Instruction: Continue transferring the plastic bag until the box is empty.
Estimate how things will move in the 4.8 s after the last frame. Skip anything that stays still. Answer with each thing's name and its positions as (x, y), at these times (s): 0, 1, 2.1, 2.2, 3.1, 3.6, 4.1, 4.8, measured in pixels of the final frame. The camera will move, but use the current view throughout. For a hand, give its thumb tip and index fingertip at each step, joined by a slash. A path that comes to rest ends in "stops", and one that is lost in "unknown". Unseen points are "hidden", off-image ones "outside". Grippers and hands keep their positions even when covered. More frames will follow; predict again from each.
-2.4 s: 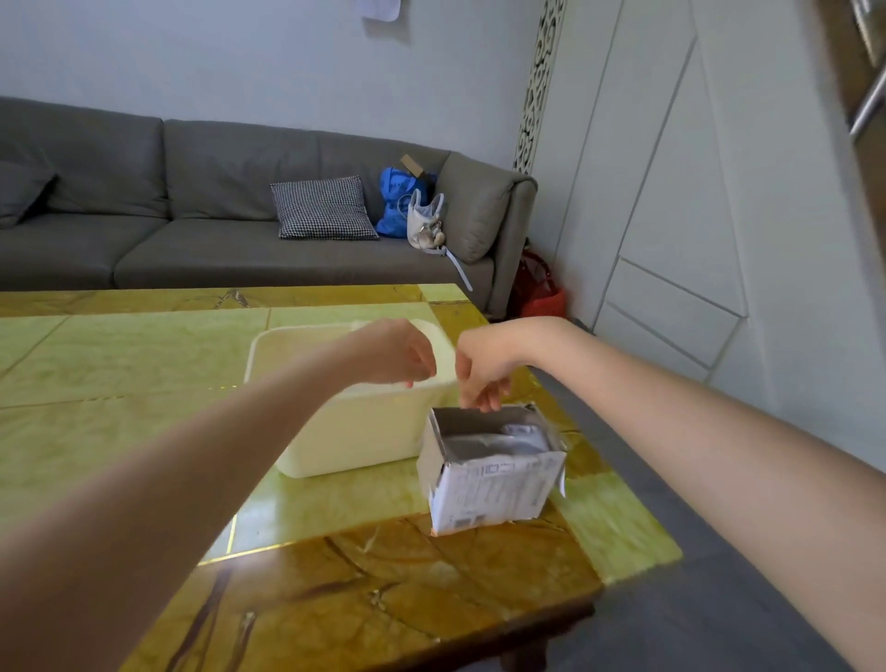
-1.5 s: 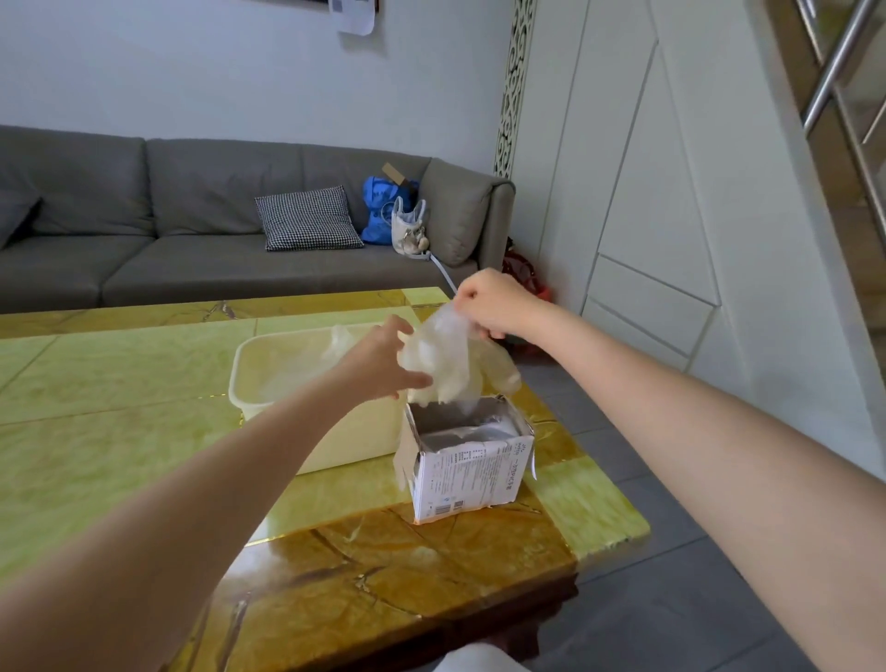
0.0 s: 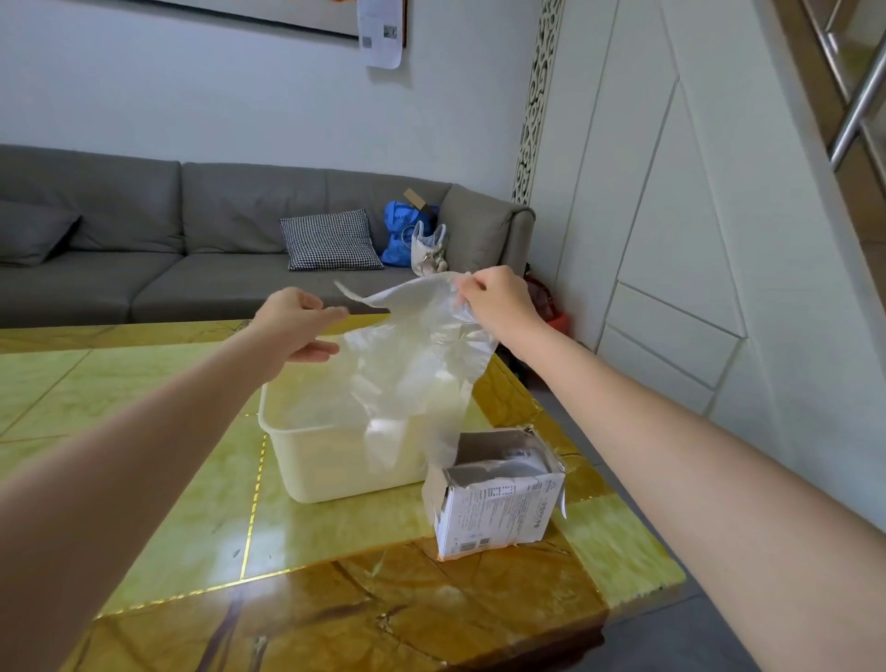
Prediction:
clear plastic glove: (413, 358) (373, 380) (371, 399) (371, 399) hidden hidden hidden hidden
clear plastic glove: hidden hidden hidden hidden (488, 444) (442, 329) (406, 321) (384, 345)
left hand: (348, 311)/(329, 307) (361, 345)/(363, 333) (338, 376)/(348, 379) (360, 358)/(368, 362) (447, 467)/(452, 424) (430, 355)/(420, 367) (413, 344)/(412, 354) (379, 341)/(380, 346)
right hand: (458, 274)/(466, 313) (445, 337)/(443, 348) (411, 384)/(409, 393) (416, 377)/(415, 386) (509, 411)/(500, 421) (497, 323)/(478, 330) (442, 308)/(427, 336) (380, 326)/(376, 348)

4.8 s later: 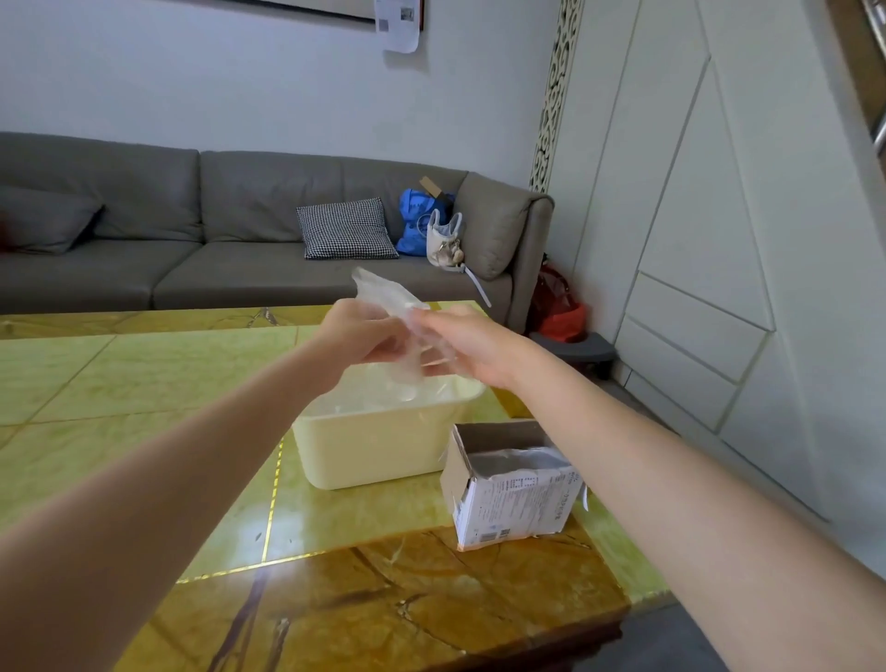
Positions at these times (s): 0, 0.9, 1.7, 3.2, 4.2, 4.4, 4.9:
clear plastic glove: (404, 333) (388, 346) (383, 386) hidden hidden hidden hidden
clear plastic glove: hidden hidden hidden (515, 417) (426, 375) (428, 364) (395, 357)
left hand: (400, 329)/(401, 334) (361, 352)/(351, 358) (367, 410)/(375, 409) (472, 446)/(472, 421) (423, 341)/(423, 347) (403, 332)/(391, 324) (338, 315)/(333, 287)
right hand: (400, 313)/(396, 336) (423, 341)/(420, 335) (426, 405)/(420, 410) (533, 367)/(527, 381) (423, 363)/(424, 347) (462, 352)/(459, 326) (459, 342)/(460, 308)

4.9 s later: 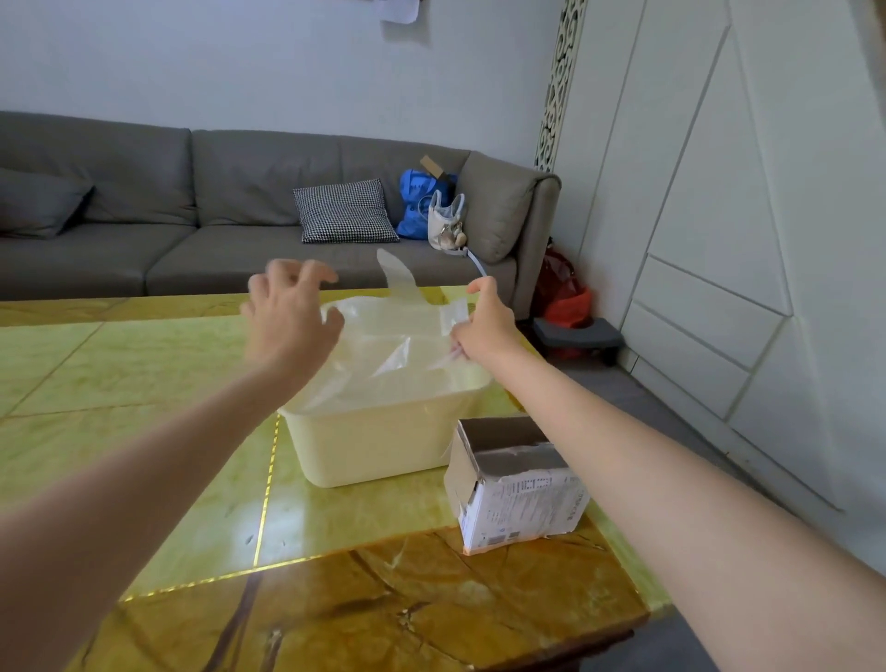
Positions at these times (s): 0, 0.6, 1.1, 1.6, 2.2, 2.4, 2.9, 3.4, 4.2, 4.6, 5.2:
clear plastic glove: (395, 346) (393, 378) (376, 360) hidden hidden hidden hidden hidden hidden hidden hidden
clear plastic glove: hidden hidden hidden hidden (489, 305) (470, 313) (448, 337) (386, 354) (391, 382) hidden hidden
left hand: (332, 301)/(326, 269) (347, 376)/(348, 382) (468, 398)/(477, 397) (485, 442)/(489, 433) (491, 357)/(468, 338) (459, 317)/(465, 327) (429, 294)/(432, 301) (328, 312)/(318, 279) (358, 404)/(356, 391) (435, 377)/(443, 377) (477, 447)/(473, 421)
right hand: (465, 330)/(465, 293) (446, 355)/(433, 363) (498, 391)/(504, 398) (547, 427)/(538, 433) (551, 292)/(533, 300) (517, 324)/(510, 335) (437, 316)/(433, 306) (432, 329)/(442, 300) (442, 386)/(428, 383) (470, 390)/(480, 391) (523, 420)/(517, 428)

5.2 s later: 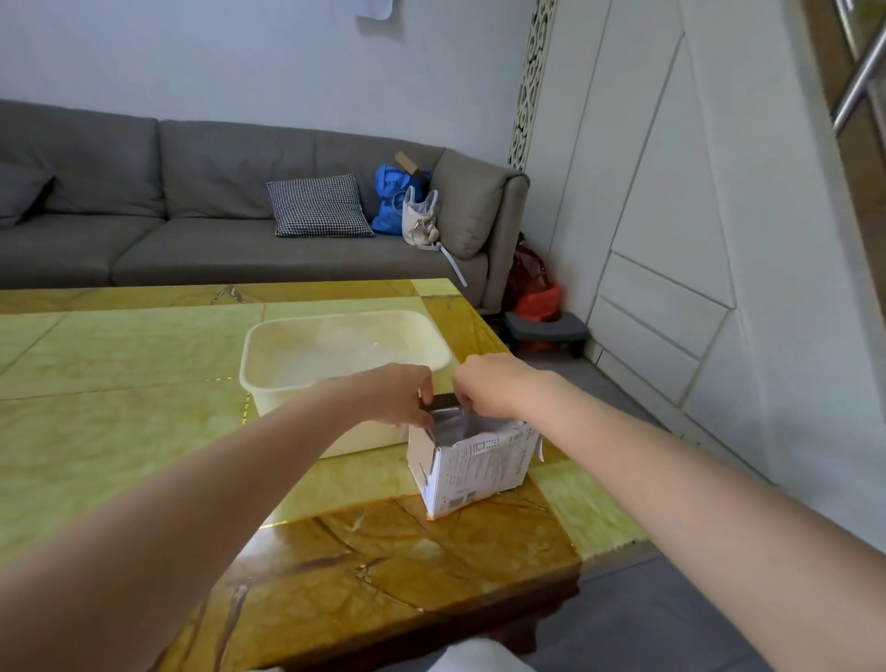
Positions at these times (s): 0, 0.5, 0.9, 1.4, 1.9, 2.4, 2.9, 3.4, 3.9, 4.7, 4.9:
clear plastic glove: hidden (446, 292) (393, 304) (401, 318) (398, 321) (356, 302) (368, 361) (355, 366) hidden hidden hidden
clear plastic glove: hidden hidden hidden hidden hidden hidden hidden hidden hidden (471, 381) (447, 334)
left hand: (431, 418)/(429, 397) (427, 335)/(398, 325) (376, 289)/(375, 294) (346, 291)/(342, 302) (396, 309)/(397, 313) (295, 271)/(288, 276) (316, 394)/(329, 370) (312, 395)/(328, 367) (385, 330)/(399, 329) (445, 416)/(435, 379) (435, 342)/(399, 313)
right hand: (473, 395)/(469, 402) (485, 266)/(470, 277) (480, 294)/(479, 297) (468, 260)/(460, 265) (375, 313)/(384, 290) (416, 306)/(417, 306) (418, 339)/(412, 336) (406, 379)/(405, 384) (425, 359)/(432, 362) (493, 333)/(486, 345) (484, 270)/(475, 291)

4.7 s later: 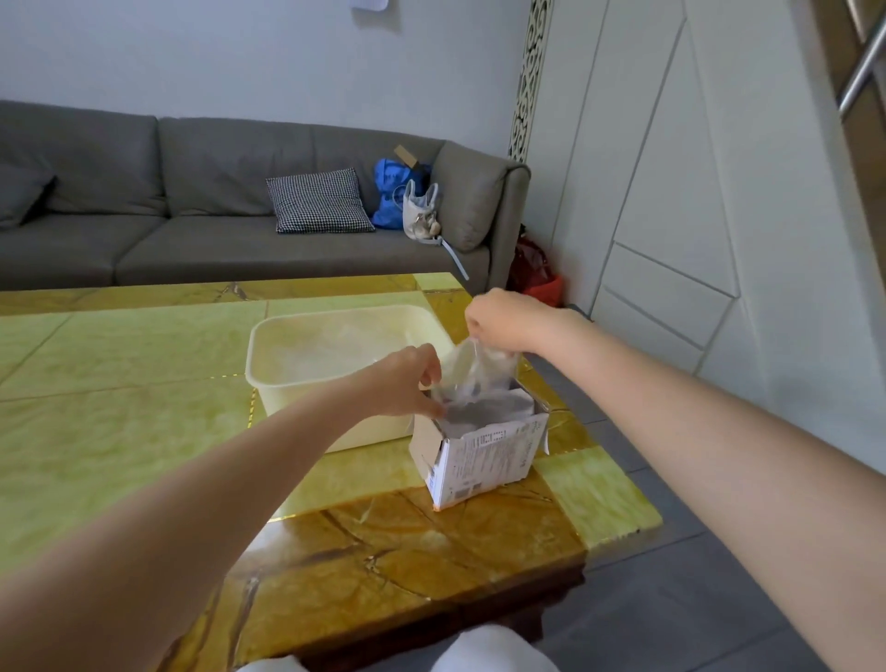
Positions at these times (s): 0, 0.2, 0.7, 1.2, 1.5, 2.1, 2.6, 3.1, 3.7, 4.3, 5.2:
clear plastic glove: (475, 374) (450, 327) (428, 323) (389, 308) (393, 294) (373, 354) (359, 363) hidden hidden hidden hidden
clear plastic glove: hidden hidden hidden hidden hidden hidden hidden hidden hidden (474, 403) (477, 367)
left hand: (449, 409)/(439, 372) (438, 336)/(401, 307) (400, 306)/(392, 314) (368, 271)/(363, 282) (333, 257)/(328, 277) (329, 385)/(347, 377) (317, 388)/(339, 387) (329, 342)/(338, 332) (458, 443)/(445, 407) (450, 439)/(439, 412) (455, 428)/(445, 405)
right hand: (496, 326)/(489, 339) (486, 263)/(477, 285) (467, 311)/(451, 306) (400, 233)/(399, 251) (454, 241)/(448, 247) (411, 312)/(409, 314) (398, 375)/(393, 376) (403, 344)/(403, 342) (480, 416)/(475, 412) (472, 386)/(472, 392) (482, 337)/(486, 350)

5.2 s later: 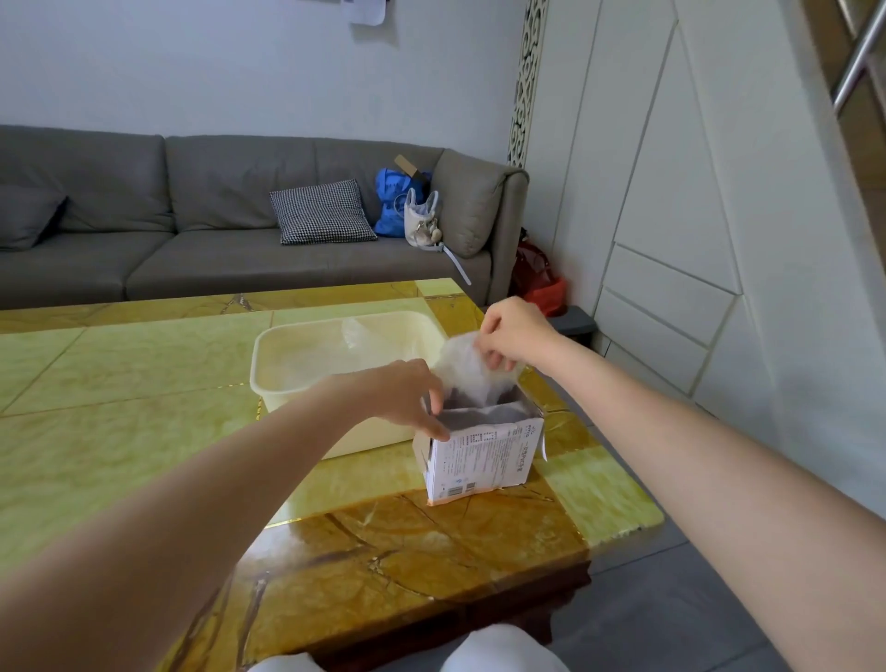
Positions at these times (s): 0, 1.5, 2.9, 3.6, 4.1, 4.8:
clear plastic glove: (473, 370) (386, 270) (356, 362) hidden hidden hidden
clear plastic glove: hidden hidden hidden hidden (476, 382) (412, 315)
left hand: (452, 430)/(443, 408) (330, 288)/(330, 295) (336, 377)/(335, 380) (436, 414)/(438, 397) (435, 417)/(434, 397) (394, 322)/(404, 308)
right hand: (478, 341)/(482, 352) (455, 276)/(449, 271) (393, 378)/(389, 381) (480, 402)/(477, 404) (504, 341)/(491, 353) (458, 316)/(449, 318)

